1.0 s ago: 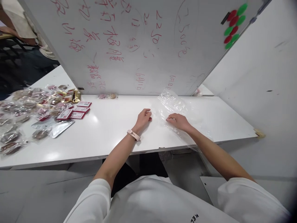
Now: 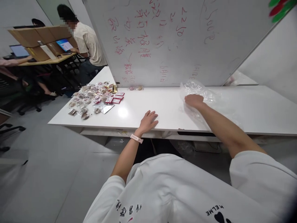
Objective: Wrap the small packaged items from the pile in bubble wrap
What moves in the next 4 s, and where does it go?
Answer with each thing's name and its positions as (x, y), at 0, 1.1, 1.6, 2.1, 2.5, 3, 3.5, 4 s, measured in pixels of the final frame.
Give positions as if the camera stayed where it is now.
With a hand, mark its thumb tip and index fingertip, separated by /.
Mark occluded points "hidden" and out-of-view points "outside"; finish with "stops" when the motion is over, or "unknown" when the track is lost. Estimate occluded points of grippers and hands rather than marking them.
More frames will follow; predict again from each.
stack of red and white packets: (116, 100) (117, 99) (121, 97) (120, 96) (154, 105) (160, 116) stops
small clear plastic wrap sheet: hidden (150, 101) (154, 104) (154, 104) (154, 104) (154, 104) (159, 110) (161, 108)
left hand: (157, 122)/(158, 117) (113, 98)/(108, 94) (119, 99)/(123, 94) (121, 100)/(120, 97) (154, 105)/(151, 103) (151, 132)/(151, 121) (144, 124)/(146, 125) (148, 107)/(148, 110)

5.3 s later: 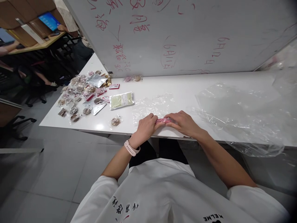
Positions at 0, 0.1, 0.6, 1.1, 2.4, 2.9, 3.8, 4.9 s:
stack of red and white packets: (161, 121) (161, 118) (160, 124) (163, 125) (159, 120) (162, 120) (168, 121) hidden
small clear plastic wrap sheet: (159, 111) (159, 111) (158, 115) (162, 118) (159, 118) (170, 115) (172, 118) (162, 113)
left hand: (165, 123)/(156, 123) (162, 120)/(154, 122) (160, 130)/(157, 122) (159, 126)/(154, 125) (153, 117)/(154, 113) (165, 122)/(159, 107) (172, 127)/(163, 110) (167, 127)/(162, 110)
right hand: (165, 123)/(164, 120) (163, 119)/(164, 118) (162, 122)/(167, 121) (168, 124)/(171, 124) (167, 125)/(164, 118) (169, 125)/(162, 119) (180, 131)/(181, 118) (164, 122)/(161, 122)

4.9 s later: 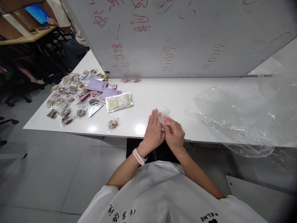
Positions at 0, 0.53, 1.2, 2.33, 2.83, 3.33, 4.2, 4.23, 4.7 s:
stack of red and white packets: hidden (175, 128) (253, 121) (279, 62) hidden hidden (270, 73) stops
small clear plastic wrap sheet: (162, 116) (174, 123) (266, 122) (279, 62) hidden hidden (274, 76) stops
clear plastic wrap sheet: hidden hidden hidden hidden hidden outside (165, 106) (164, 105) (163, 101)
crumpled clear plastic wrap sheet: (281, 99) (281, 99) (281, 99) (281, 99) (281, 99) outside (170, 75) (166, 74) (169, 66)
left hand: (167, 129)/(163, 113) (154, 126)/(167, 118) (180, 115)/(179, 110) (197, 109)/(200, 107) (197, 109)/(201, 108) (216, 123)/(227, 106) (176, 115)/(181, 107) (176, 114)/(180, 106) (196, 116)/(197, 110)
right hand: (165, 125)/(162, 125) (168, 131)/(161, 121) (189, 118)/(192, 94) (293, 60)/(282, 64) (256, 67)/(260, 70) outside (168, 80)/(169, 87) (165, 79)/(166, 86) (176, 81)/(175, 78)

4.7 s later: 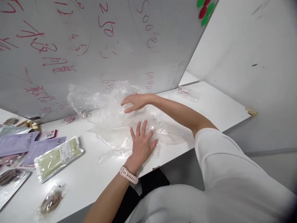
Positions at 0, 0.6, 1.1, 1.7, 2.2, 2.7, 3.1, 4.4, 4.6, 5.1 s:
stack of red and white packets: (185, 92) (190, 91) (183, 83) (182, 90) (182, 90) (182, 90) hidden hidden hidden hidden
small clear plastic wrap sheet: (188, 94) (190, 91) (183, 83) (183, 91) (183, 91) (183, 91) hidden hidden hidden hidden
large flat clear plastic sheet: (176, 127) (176, 127) (176, 127) (193, 122) (203, 138) stops
clear plastic wrap sheet: (118, 136) (124, 135) (124, 135) (135, 130) (133, 142) (135, 166) (136, 165) (133, 169) (130, 179) (128, 169)
crumpled clear plastic wrap sheet: (104, 107) (116, 105) (116, 105) (116, 105) (116, 105) (116, 105) (138, 100) (159, 107) (147, 114) (149, 103)
left hand: (155, 139)/(154, 132) (151, 138)/(151, 137) (153, 136)/(153, 135) (160, 141)/(160, 133) (126, 157)/(117, 143) (104, 179)/(105, 172) (96, 182)/(90, 168) (87, 191)/(76, 213) (81, 198)/(78, 202) (66, 179)/(39, 177)
right hand: (126, 111)/(125, 107) (188, 90)/(191, 88) (180, 84)/(183, 81) (167, 132)/(164, 121) (155, 140)/(151, 132) (143, 142)/(146, 119) (157, 117)/(157, 113) (197, 101)/(204, 99) (187, 103)/(190, 90) (149, 112)/(145, 106)

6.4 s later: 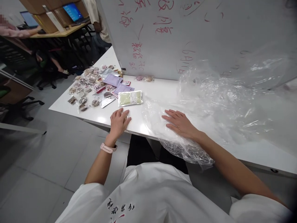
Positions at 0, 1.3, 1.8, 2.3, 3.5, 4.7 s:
clear plastic wrap sheet: (172, 130) (174, 126) (173, 139) (174, 116) (171, 121) (182, 130)
brown snack in clear packet: hidden (177, 123) (174, 124) (174, 124) (167, 129) (160, 126)
left hand: (130, 118)/(129, 111) (180, 137)/(182, 120) (168, 137)/(168, 137) (164, 126)/(171, 123) (163, 137)/(165, 128) (146, 119)/(145, 113)
right hand: (166, 126)/(161, 118) (185, 104)/(177, 101) (186, 102)/(179, 102) (186, 101)/(179, 101) (174, 138)/(172, 127) (163, 136)/(158, 126)

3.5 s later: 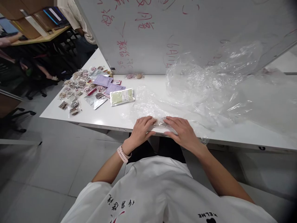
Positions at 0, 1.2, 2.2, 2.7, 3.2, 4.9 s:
clear plastic wrap sheet: (162, 115) (173, 122) (176, 114) (161, 114) (160, 115) (269, 65)
brown snack in clear packet: (159, 122) (152, 120) hidden hidden (160, 115) hidden
left hand: (157, 131)/(157, 121) (138, 115)/(137, 109) (161, 125)/(164, 119) (159, 125)/(158, 116) (158, 111)/(155, 108) (152, 116)/(154, 113)
right hand: (167, 130)/(164, 120) (156, 129)/(151, 121) (190, 129)/(193, 124) (159, 130)/(157, 118) (164, 112)/(165, 109) outside/(290, 38)

